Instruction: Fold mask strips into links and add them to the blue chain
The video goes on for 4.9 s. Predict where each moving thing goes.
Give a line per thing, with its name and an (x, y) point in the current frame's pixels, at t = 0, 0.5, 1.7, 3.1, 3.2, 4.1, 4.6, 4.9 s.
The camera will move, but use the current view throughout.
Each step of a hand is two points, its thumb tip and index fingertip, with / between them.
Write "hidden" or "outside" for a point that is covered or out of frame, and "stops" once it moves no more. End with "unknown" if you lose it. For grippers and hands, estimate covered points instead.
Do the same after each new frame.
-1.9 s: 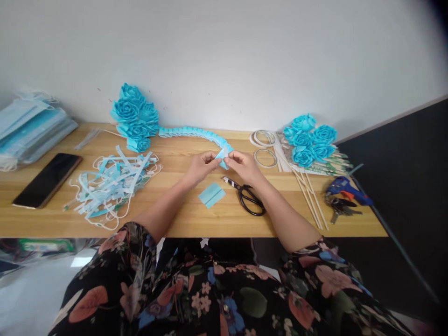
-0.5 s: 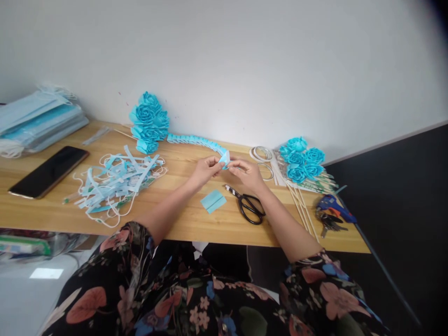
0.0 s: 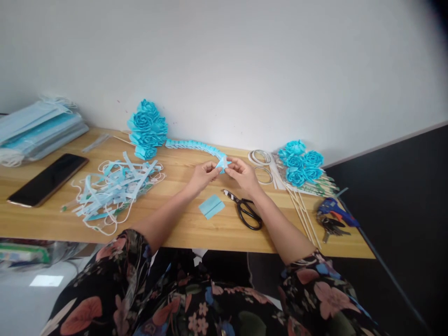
right hand: (225, 169)/(225, 160) (228, 170)/(223, 165) (232, 172)/(222, 172) (226, 174)/(228, 179) (226, 174)/(228, 179) (227, 173)/(229, 180) (227, 174)/(230, 180) (232, 169)/(231, 174)

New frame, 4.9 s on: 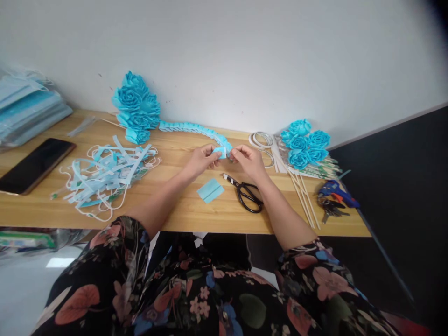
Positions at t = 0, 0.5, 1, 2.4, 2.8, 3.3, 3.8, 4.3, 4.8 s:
right hand: (231, 151)/(231, 157) (232, 177)/(228, 178) (226, 176)/(226, 177) (227, 176)/(230, 179) (229, 176)/(229, 180) (231, 176)/(230, 178) (242, 154)/(238, 153) (230, 156)/(224, 155) (230, 157)/(224, 157)

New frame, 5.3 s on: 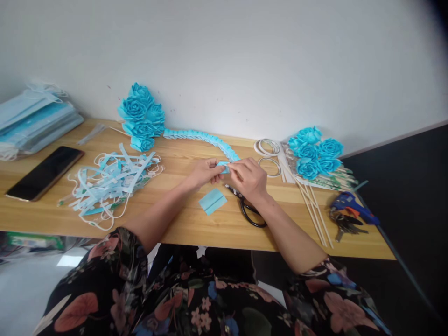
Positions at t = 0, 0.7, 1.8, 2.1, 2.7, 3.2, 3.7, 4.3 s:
right hand: (233, 168)/(227, 167) (231, 169)/(225, 168) (233, 167)/(228, 160) (230, 172)/(224, 162) (231, 169)/(227, 159) (238, 171)/(233, 168) (237, 192)/(235, 193) (242, 182)/(239, 184)

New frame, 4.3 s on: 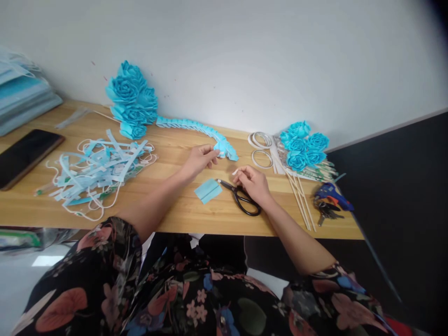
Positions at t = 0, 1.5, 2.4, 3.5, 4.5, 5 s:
small folded blue mask strip: (220, 150) (223, 155) (224, 154) (227, 156) (221, 161) (221, 159)
right hand: (237, 173)/(234, 175) (231, 155)/(225, 154) (229, 156)/(226, 146) (231, 154)/(229, 145) (223, 165)/(219, 149) (224, 162)/(220, 148)

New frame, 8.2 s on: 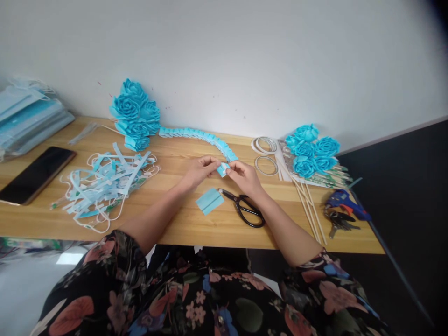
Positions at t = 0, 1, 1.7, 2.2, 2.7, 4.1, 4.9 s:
small folded blue mask strip: (223, 169) (228, 164) (227, 165) (222, 166) (222, 169) (229, 164) (229, 161)
left hand: (222, 163)/(218, 168) (226, 168)/(226, 172) (226, 167)/(223, 172) (220, 160)/(216, 166) (223, 162)/(218, 168) (222, 169)/(223, 171) unknown
right hand: (226, 170)/(227, 174) (228, 169)/(229, 176) (229, 170)/(229, 176) (229, 170)/(224, 174) (229, 166)/(226, 170) (234, 162)/(231, 169) (235, 158)/(233, 164)

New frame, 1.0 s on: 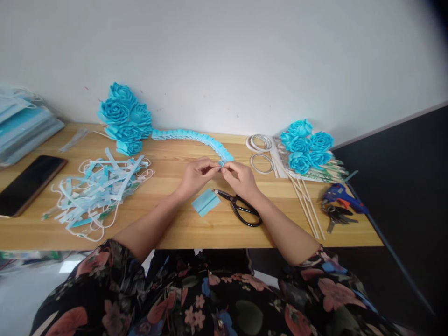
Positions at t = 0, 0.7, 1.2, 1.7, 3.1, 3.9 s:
left hand: (220, 168)/(220, 173) (220, 167)/(218, 173) (213, 161)/(210, 167) (216, 162)/(213, 169) (217, 170)/(217, 171) unknown
right hand: (223, 169)/(224, 177) (224, 170)/(224, 177) (223, 170)/(219, 175) (223, 166)/(220, 171) (228, 162)/(226, 169) (229, 158)/(227, 164)

